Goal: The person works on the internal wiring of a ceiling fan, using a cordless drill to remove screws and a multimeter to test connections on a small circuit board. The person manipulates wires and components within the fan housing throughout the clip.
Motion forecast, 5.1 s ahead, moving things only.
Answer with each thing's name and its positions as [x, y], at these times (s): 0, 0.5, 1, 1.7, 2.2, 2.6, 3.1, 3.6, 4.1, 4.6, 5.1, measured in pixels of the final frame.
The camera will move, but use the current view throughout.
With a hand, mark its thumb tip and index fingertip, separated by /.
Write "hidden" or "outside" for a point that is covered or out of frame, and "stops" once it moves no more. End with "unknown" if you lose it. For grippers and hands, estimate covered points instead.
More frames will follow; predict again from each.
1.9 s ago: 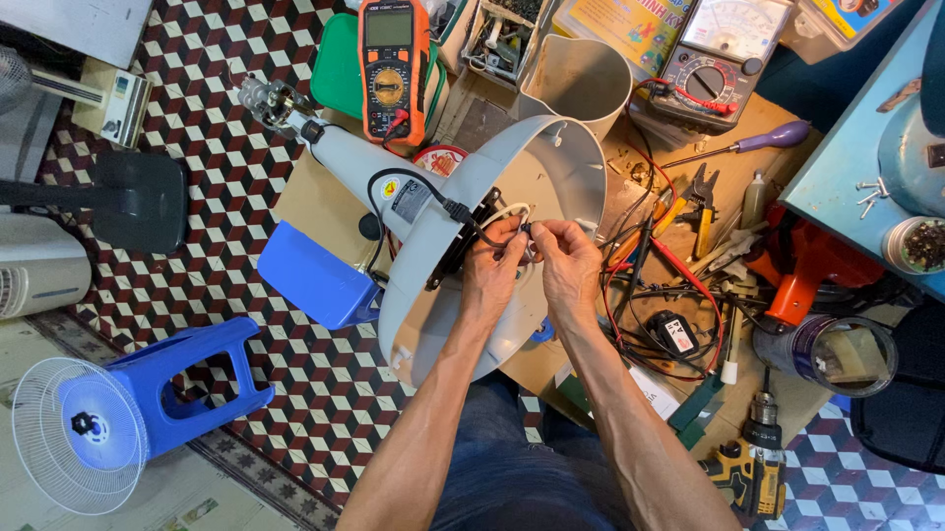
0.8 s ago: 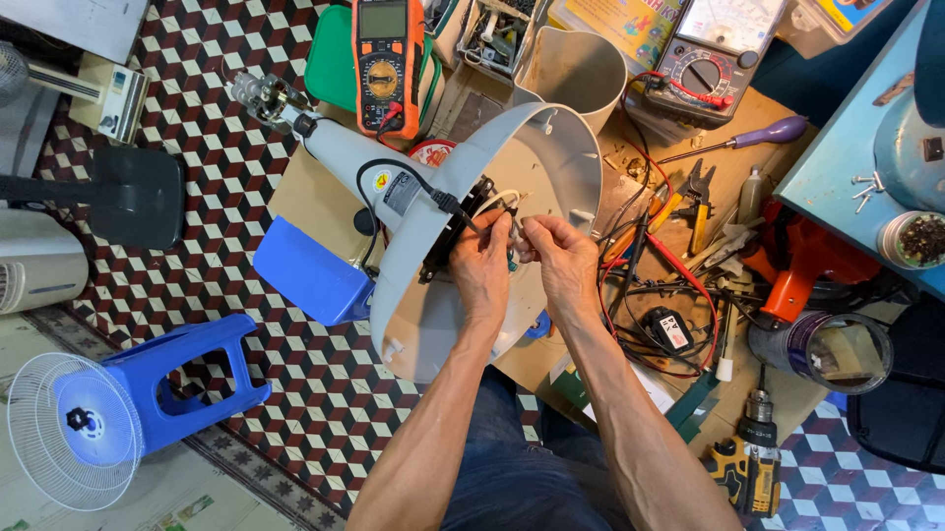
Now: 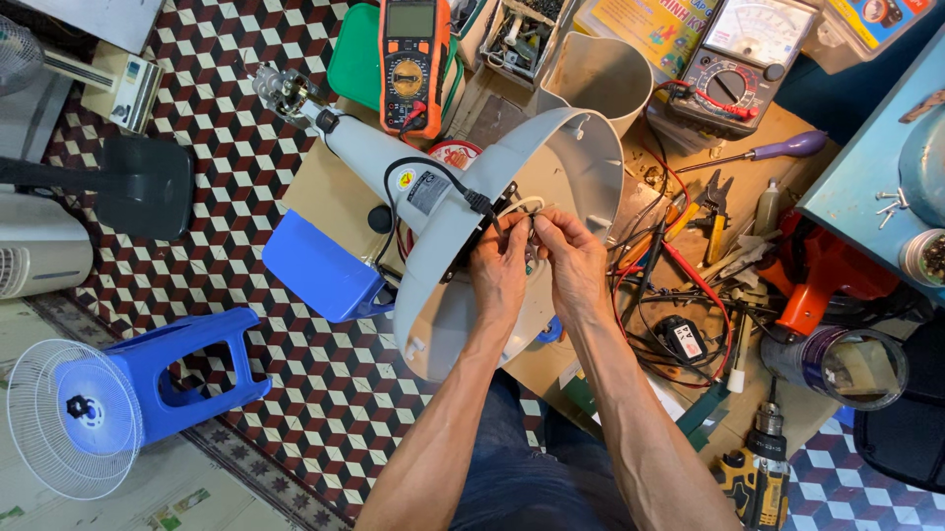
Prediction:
yellow and black cordless drill: [759, 475] [759, 475] [759, 475] [759, 475] [759, 475] [759, 475] [759, 475] [741, 469] [815, 525] [730, 388] [672, 349]
left hand: [524, 220]/[527, 218] [524, 220]/[527, 221] [525, 221]/[528, 219] [530, 225]/[531, 223] [533, 229]/[539, 224] [536, 231]/[540, 227] [541, 229]/[537, 226] [523, 210]/[527, 207] [525, 215]/[518, 208] [523, 215]/[516, 209] [518, 219]/[518, 213]
right hand: [542, 222]/[538, 217] [541, 222]/[538, 218] [538, 224]/[541, 218] [544, 218]/[546, 221] [549, 223]/[548, 220] [549, 224]/[553, 220] [587, 261]/[596, 236] [716, 446]/[706, 447] [759, 476]/[755, 475] [682, 387]/[674, 363] [639, 348]/[636, 323]

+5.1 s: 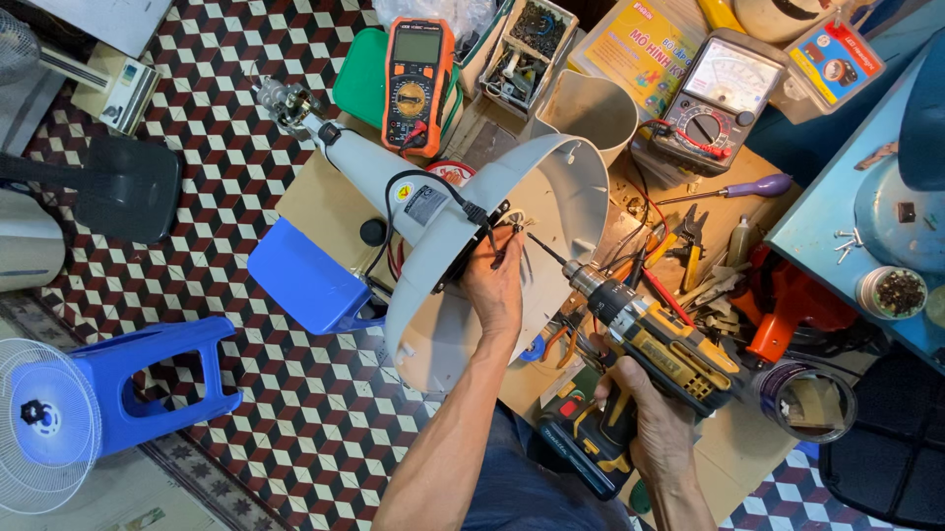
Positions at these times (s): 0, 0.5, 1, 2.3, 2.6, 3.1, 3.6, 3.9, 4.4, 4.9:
yellow and black cordless drill: [656, 361] [646, 352] [638, 348] [636, 351] [641, 351] [635, 348] [644, 336] [641, 345] [642, 342] [647, 338]
right hand: [624, 363]/[621, 341] [619, 353]/[615, 337] [613, 346]/[609, 326] [606, 356]/[606, 337] [612, 356]/[606, 336] [607, 353]/[603, 333] [617, 345]/[611, 322] [611, 350]/[609, 324] [609, 345]/[611, 331] [602, 353]/[612, 324]

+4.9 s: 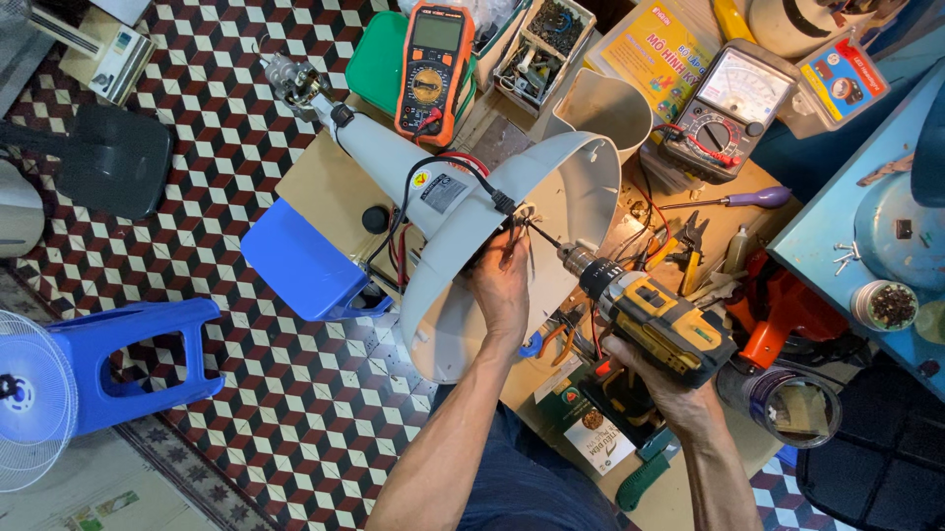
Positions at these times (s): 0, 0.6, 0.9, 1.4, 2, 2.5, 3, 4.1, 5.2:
yellow and black cordless drill: [657, 330] [721, 468] outside outside [712, 502] outside [723, 498] [687, 465] [667, 452]
grey fan base with stand column: [474, 233] [473, 223] [486, 222] [470, 208] [484, 209] [488, 212] [463, 208] [545, 171] [459, 192]
left hand: [519, 240]/[519, 236] [521, 231]/[517, 225] [531, 233]/[523, 224] [505, 255]/[511, 231] [513, 329]/[504, 292] [528, 340]/[517, 313] [543, 306]/[545, 306] [554, 278]/[552, 273] [524, 285]/[520, 280]
right hand: [609, 346]/[619, 319] [681, 469]/[683, 457] outside/[736, 523] [746, 525]/[722, 499] [680, 482]/[676, 485] [709, 525]/[701, 522] [689, 493]/[685, 477] [668, 476]/[664, 459] [634, 448]/[630, 437]

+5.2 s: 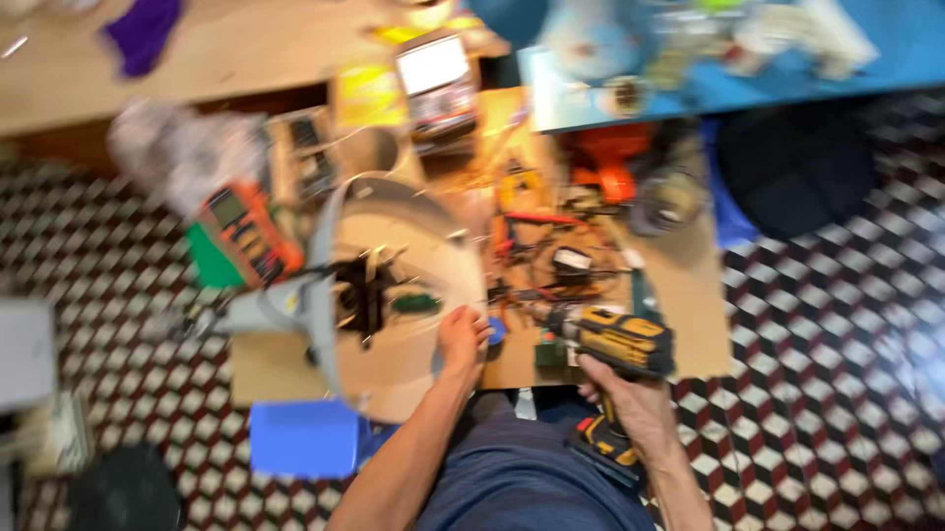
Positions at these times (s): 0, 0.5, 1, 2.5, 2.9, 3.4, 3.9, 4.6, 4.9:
yellow and black cordless drill: [614, 345] [569, 312] [554, 308] [554, 309] [554, 312] [566, 314] [588, 318] [526, 312] [522, 312]
grey fan base with stand column: [362, 299] [389, 308] [390, 307] [394, 308] [391, 307] [394, 304] [392, 310] stops
small green circuit board: [415, 304] [415, 304] [415, 304] [415, 304] [415, 304] [415, 304] [415, 304] [431, 314] [433, 314]
left hand: [466, 315]/[463, 313] [477, 319]/[464, 314] [475, 317]/[469, 314] [479, 320]/[475, 314] [480, 320]/[472, 314] [480, 318]/[477, 312] [488, 302]/[496, 300] [438, 329]/[419, 322] [442, 328]/[419, 322]
right hand: [587, 365]/[585, 359] [547, 334]/[548, 329] [534, 328]/[538, 320] [530, 333]/[534, 325] [531, 336]/[535, 328] [542, 340]/[544, 330] [568, 345]/[569, 341] [507, 344]/[509, 336] [504, 346]/[505, 338]

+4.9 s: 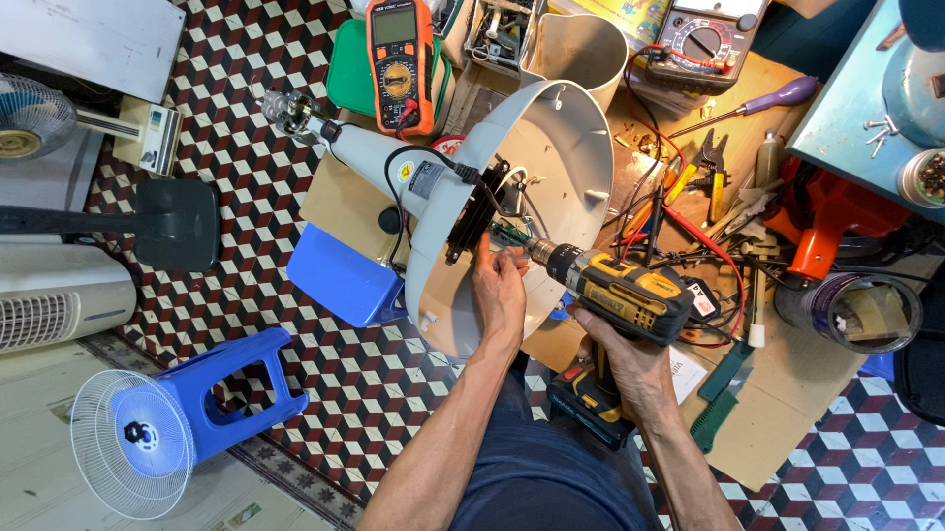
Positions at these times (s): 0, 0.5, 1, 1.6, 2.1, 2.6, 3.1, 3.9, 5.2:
yellow and black cordless drill: [620, 298] [615, 299] [613, 297] [613, 288] [614, 289] [617, 291] [636, 313] [784, 476] [791, 405]
grey fan base with stand column: [467, 204] [467, 203] [466, 201] [468, 200] [467, 199] [468, 194] [466, 196] [508, 202] [508, 202]
small green circuit board: [511, 233] [510, 234] [509, 234] [510, 234] [510, 234] [514, 230] [517, 231] [544, 230] [544, 230]
left hand: [510, 251]/[488, 229] [511, 251]/[492, 229] [511, 254]/[493, 226] [512, 252]/[493, 228] [513, 253]/[494, 227] [511, 252]/[496, 226] [515, 246]/[500, 226] [556, 268]/[550, 250] [621, 298]/[615, 297]
right hand: [581, 318]/[582, 308] [578, 313]/[579, 300] [578, 311]/[580, 300] [573, 303]/[577, 296] [574, 300]/[577, 290] [578, 302]/[581, 293] [601, 319]/[600, 303] [747, 461]/[740, 442] [773, 393]/[753, 388]

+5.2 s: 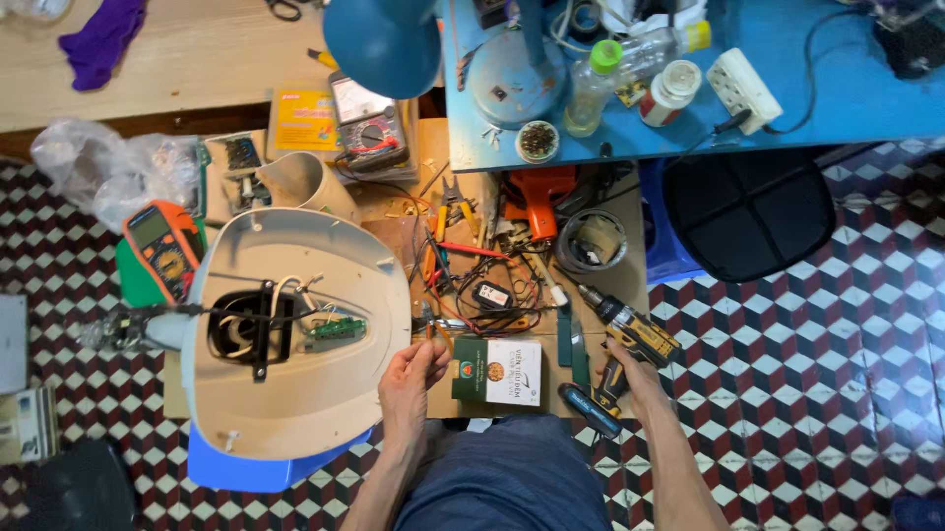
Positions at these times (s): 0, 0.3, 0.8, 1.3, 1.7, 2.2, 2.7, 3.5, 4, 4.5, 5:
yellow and black cordless drill: [629, 342] [620, 337] [574, 347] stops
grey fan base with stand column: [269, 330] [264, 327] [263, 327] [267, 328] [272, 331] [284, 326] [290, 326] [296, 335] stops
small green circuit board: [337, 329] [337, 329] [316, 333] [334, 326] [342, 326] [346, 323] [350, 322] [365, 333] stops
left hand: [425, 345]/[431, 345] [378, 351]/[387, 357] [353, 372]/[361, 367] [331, 354]/[328, 343] [328, 347]/[332, 336] [328, 347]/[326, 334] [329, 349]/[331, 333] [357, 336]/[359, 331] [375, 316]/[367, 291] [366, 350]/[354, 331] [357, 356]/[358, 339]
right hand: [614, 340]/[609, 344] [599, 340]/[624, 349] [314, 345]/[310, 323] [318, 344]/[318, 329] [331, 339]/[325, 322] [327, 336]/[328, 328] [335, 335]/[344, 326] [389, 322]/[378, 322] [473, 221]/[470, 226] [467, 135]/[456, 132] [491, 125]/[490, 115]

